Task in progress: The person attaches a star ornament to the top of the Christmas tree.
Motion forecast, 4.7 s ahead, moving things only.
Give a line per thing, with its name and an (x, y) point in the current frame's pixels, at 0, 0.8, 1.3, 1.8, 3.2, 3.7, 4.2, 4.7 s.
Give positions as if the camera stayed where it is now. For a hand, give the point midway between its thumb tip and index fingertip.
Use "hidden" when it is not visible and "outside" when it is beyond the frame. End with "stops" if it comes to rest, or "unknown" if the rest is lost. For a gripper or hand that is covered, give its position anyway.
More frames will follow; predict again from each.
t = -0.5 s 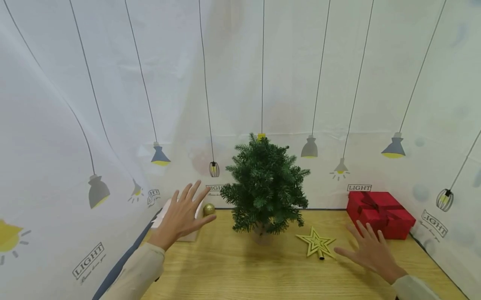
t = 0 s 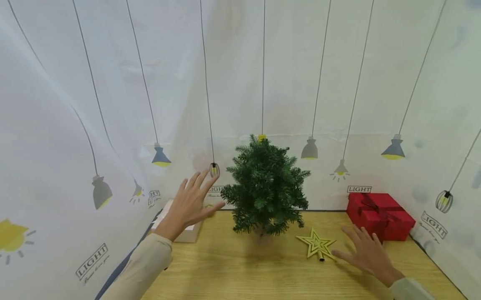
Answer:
gold star tree topper: (316, 245) (316, 245) (316, 245) (316, 245) (315, 245) (315, 246) (318, 241) (326, 224)
left hand: (223, 187) (236, 169) (247, 158) (257, 150) (262, 159) stops
right hand: (333, 235) (332, 237) (330, 239) (328, 240) (323, 244) (323, 245) (324, 241) (333, 228)

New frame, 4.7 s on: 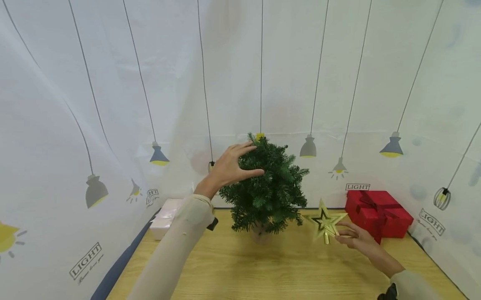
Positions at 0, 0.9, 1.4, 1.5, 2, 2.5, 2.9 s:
gold star tree topper: (325, 223) (340, 186) (337, 172) (336, 168) (332, 156) (320, 138) (301, 123)
right hand: (332, 226) (348, 192) (345, 178) (345, 175) (341, 164) (328, 149) (310, 136)

